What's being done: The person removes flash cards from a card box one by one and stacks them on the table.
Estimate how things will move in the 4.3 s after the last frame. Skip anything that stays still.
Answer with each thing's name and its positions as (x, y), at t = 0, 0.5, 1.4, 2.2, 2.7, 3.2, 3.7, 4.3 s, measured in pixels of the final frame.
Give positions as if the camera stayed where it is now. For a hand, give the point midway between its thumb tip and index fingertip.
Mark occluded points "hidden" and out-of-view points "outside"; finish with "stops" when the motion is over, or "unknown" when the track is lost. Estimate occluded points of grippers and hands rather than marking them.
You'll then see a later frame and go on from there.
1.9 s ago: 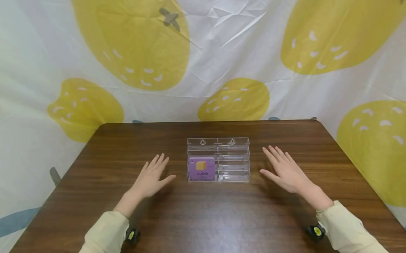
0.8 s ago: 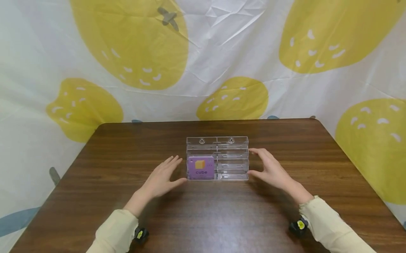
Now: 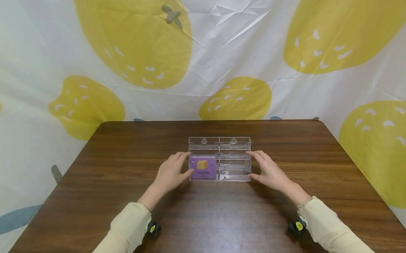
purple cube flash card: (203, 168) (203, 168) (203, 168) (204, 168) (202, 168) (201, 167) (201, 164) (193, 165)
left hand: (195, 159) (195, 159) (197, 159) (198, 160) (197, 158) (195, 156) (192, 153) (183, 157)

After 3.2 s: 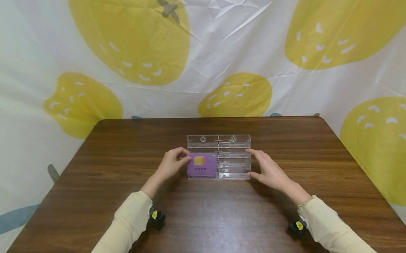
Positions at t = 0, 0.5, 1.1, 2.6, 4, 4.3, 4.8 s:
purple cube flash card: (200, 166) (200, 163) (192, 164) (171, 181) (169, 189) (167, 190) (167, 193)
left hand: (194, 155) (190, 151) (182, 156) (165, 168) (165, 174) (163, 175) (163, 178)

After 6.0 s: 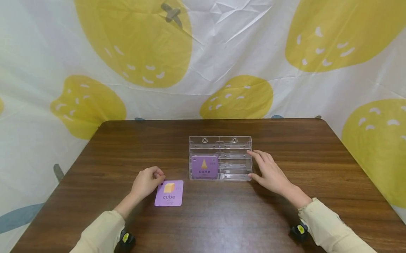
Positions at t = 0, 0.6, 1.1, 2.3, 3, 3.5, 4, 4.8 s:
left hand: (169, 174) (179, 171) (189, 168) (199, 159) (200, 158) (198, 157) (195, 154) (195, 152)

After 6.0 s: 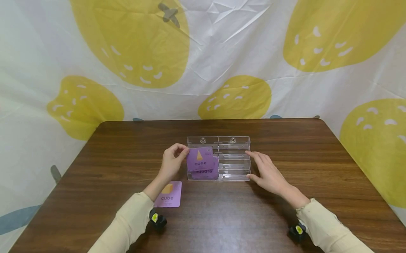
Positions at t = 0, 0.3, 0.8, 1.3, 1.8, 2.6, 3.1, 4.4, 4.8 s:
purple cone flash card: (200, 159) (201, 160) (196, 163) (186, 164) (174, 170) (168, 184) (167, 189) (167, 194) (168, 194)
left hand: (192, 149) (192, 149) (187, 151) (178, 151) (167, 156) (164, 168) (163, 172) (165, 178) (163, 179)

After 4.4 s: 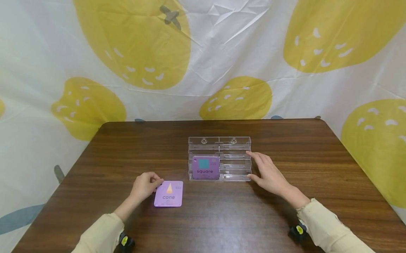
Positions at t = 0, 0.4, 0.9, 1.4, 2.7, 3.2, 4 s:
left hand: (166, 178) (165, 178) (164, 175) (174, 170) (197, 158) stops

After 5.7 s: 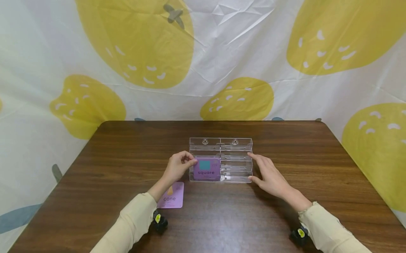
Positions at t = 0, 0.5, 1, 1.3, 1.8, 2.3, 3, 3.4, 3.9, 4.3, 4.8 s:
purple square flash card: (206, 169) (206, 169) (205, 169) (205, 169) (205, 169) (205, 169) (205, 170) (205, 169) (203, 169) (202, 165) (199, 160)
left hand: (198, 159) (198, 158) (196, 157) (196, 158) (196, 158) (196, 159) (197, 159) (196, 158) (195, 155) (193, 152) (190, 149)

